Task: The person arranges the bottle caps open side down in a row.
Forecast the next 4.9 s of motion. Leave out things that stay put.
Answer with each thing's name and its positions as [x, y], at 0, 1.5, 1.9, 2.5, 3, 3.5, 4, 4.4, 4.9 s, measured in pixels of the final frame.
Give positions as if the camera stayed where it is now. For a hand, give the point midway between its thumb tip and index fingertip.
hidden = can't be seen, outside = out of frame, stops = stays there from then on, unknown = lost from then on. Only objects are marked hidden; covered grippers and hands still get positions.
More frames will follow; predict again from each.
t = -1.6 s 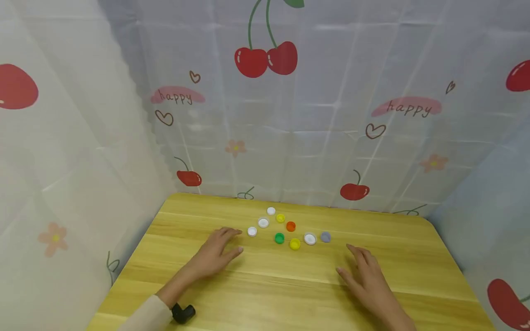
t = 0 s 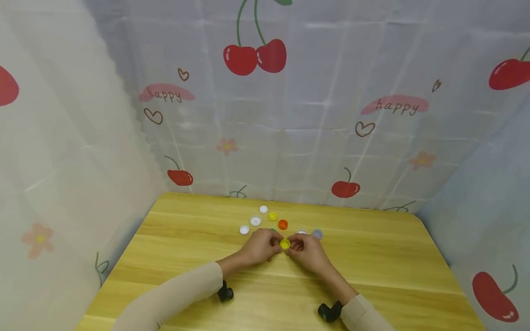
yellow bottle cap: [285, 245] [283, 251] [283, 252] [282, 249] [285, 256] [284, 259] [285, 256] [282, 258] [266, 263]
left hand: [286, 244] [282, 251] [282, 254] [284, 252] [284, 259] [284, 262] [283, 258] [282, 261] [266, 264]
right hand: [288, 247] [287, 253] [286, 253] [290, 249] [292, 254] [289, 259] [289, 259] [286, 260] [269, 265]

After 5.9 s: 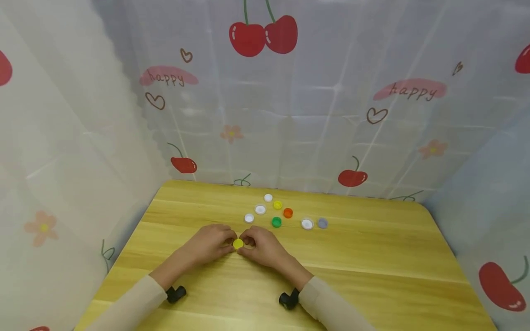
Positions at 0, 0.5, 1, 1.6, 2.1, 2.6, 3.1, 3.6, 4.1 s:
white bottle cap with printed top: [248, 218] [248, 218] [248, 218] [249, 219] [254, 222] [270, 229] [279, 235] [280, 239] [280, 240]
left hand: [238, 247] [237, 232] [248, 218] [252, 220] [255, 223] [270, 230] [277, 235] [277, 240] [277, 242]
right hand: [241, 247] [246, 238] [254, 222] [254, 223] [256, 224] [274, 231] [281, 236] [283, 240] [283, 242]

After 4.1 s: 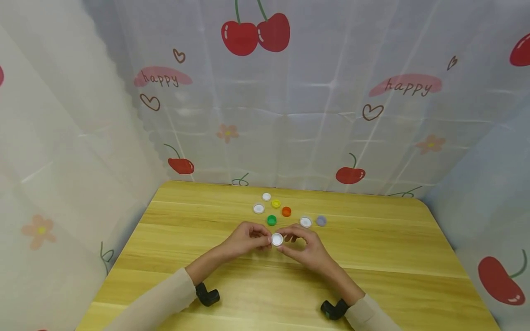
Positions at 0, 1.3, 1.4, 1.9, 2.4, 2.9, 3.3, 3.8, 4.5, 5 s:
white bottle cap with printed top: [277, 239] [275, 241] [274, 241] [275, 238] [273, 238] [260, 244] [252, 247] stops
left hand: [274, 241] [273, 243] [272, 243] [275, 240] [273, 241] [261, 246] [252, 249] [251, 250] [261, 237] [270, 221]
right hand: [280, 241] [280, 243] [279, 243] [279, 240] [276, 241] [262, 248] [253, 250] [253, 250] [269, 233] [279, 223]

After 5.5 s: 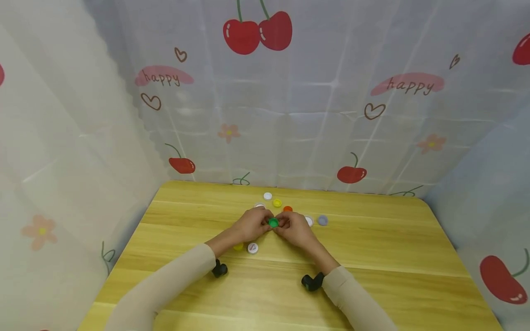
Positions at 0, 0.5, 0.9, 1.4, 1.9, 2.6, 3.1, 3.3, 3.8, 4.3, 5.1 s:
green bottle cap: [273, 222] [273, 224] [279, 227] [285, 239] stops
left hand: [276, 224] [276, 226] [280, 230] [286, 241] [286, 242] [283, 244] [283, 245] [282, 244] [279, 247] [282, 248] [283, 244]
right hand: [276, 225] [276, 227] [282, 231] [291, 241] [291, 243] stops

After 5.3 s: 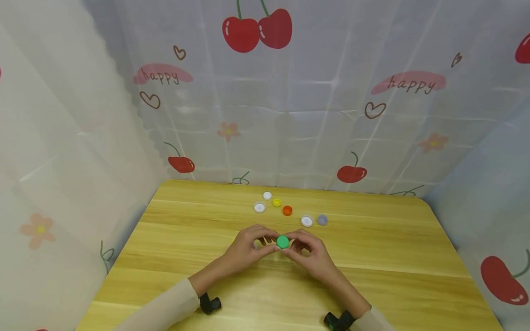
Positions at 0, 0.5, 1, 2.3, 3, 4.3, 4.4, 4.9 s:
green bottle cap: [282, 242] [276, 245] [268, 248] stops
wide white bottle cap: [259, 208] [259, 208] [259, 208] [259, 208] [259, 208] [261, 212] [263, 215] [276, 229]
left hand: [282, 244] [275, 246] [268, 250] [265, 243] [255, 209] [262, 213] [264, 215] [276, 231]
right hand: [286, 246] [279, 247] [269, 252] [264, 241] [264, 213] [265, 214] [267, 215] [281, 232]

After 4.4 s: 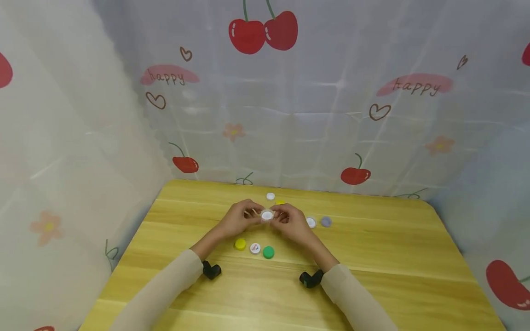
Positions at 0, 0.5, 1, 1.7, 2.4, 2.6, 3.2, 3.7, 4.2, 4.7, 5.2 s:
wide white bottle cap: [267, 215] [280, 230] [284, 236] [287, 243] [286, 241] [284, 238] [286, 240] [286, 243] [291, 244] [288, 248] [286, 254]
left hand: [268, 215] [279, 231] [283, 237] [282, 244] [280, 241] [280, 239] [281, 242] [281, 245] [286, 247] [287, 250] [285, 255]
right hand: [271, 216] [284, 232] [289, 239] [291, 246] [290, 240] [294, 237] [291, 243] [290, 246] [293, 247] [291, 251] [289, 257]

